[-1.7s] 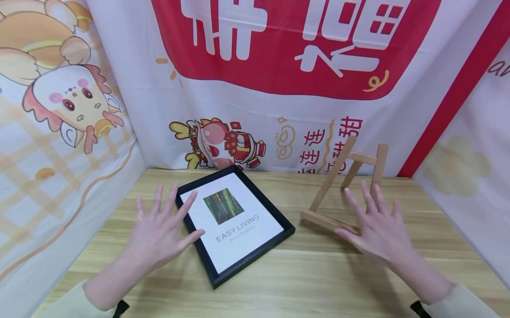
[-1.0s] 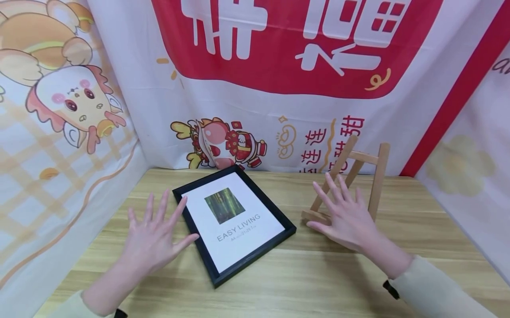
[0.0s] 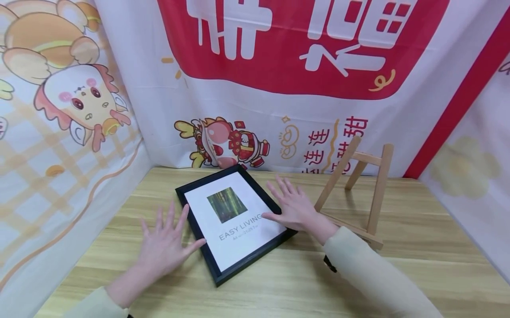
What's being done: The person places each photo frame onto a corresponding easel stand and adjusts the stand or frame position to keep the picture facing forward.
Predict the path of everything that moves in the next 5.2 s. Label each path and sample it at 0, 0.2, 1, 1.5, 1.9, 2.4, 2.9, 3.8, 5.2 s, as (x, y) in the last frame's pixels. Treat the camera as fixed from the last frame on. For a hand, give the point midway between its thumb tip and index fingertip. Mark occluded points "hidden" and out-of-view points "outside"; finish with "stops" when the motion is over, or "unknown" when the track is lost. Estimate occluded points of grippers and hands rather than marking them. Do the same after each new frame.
black photo frame with EASY LIVING print: (237, 222) (237, 222) (237, 222) (233, 223) (230, 224) (229, 224) (229, 224) (228, 220) (258, 176)
left hand: (193, 220) (192, 222) (193, 230) (191, 230) (186, 229) (183, 231) (184, 232) (182, 229) (207, 188)
right hand: (260, 198) (257, 199) (259, 203) (258, 206) (257, 211) (258, 212) (259, 211) (260, 208) (299, 179)

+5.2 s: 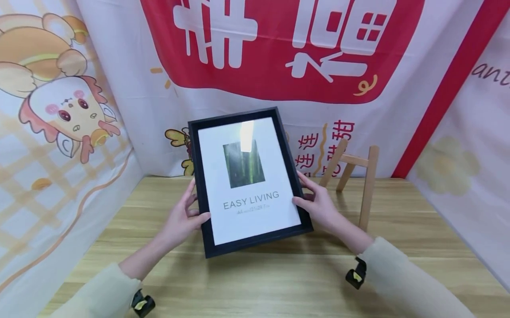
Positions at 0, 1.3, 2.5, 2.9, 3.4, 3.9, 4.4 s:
black photo frame with EASY LIVING print: (249, 181) (340, 161) (365, 166) stops
small wooden easel stand: (343, 193) (343, 193) (343, 193) (343, 193) (343, 193) (343, 193) (335, 233)
left hand: (199, 194) (276, 166) (300, 166) (300, 165) (300, 165) (297, 188) (296, 199)
right hand: (290, 183) (376, 195) (397, 200) (395, 200) (395, 200) (392, 218) (377, 228)

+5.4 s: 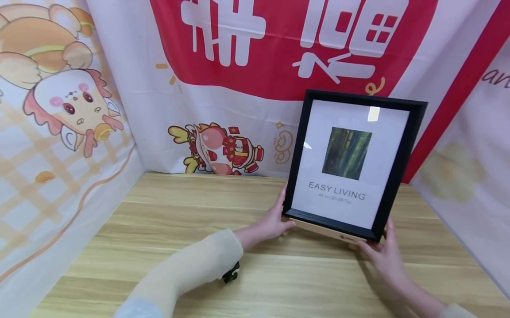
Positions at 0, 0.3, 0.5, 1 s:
black photo frame with EASY LIVING print: (350, 164) (335, 162) (324, 160) (305, 157)
small wooden easel stand: (325, 232) (315, 230) (308, 228) (293, 224)
left hand: (288, 202) (277, 202) (269, 202) (253, 201)
right hand: (366, 225) (354, 219) (347, 217) (329, 210)

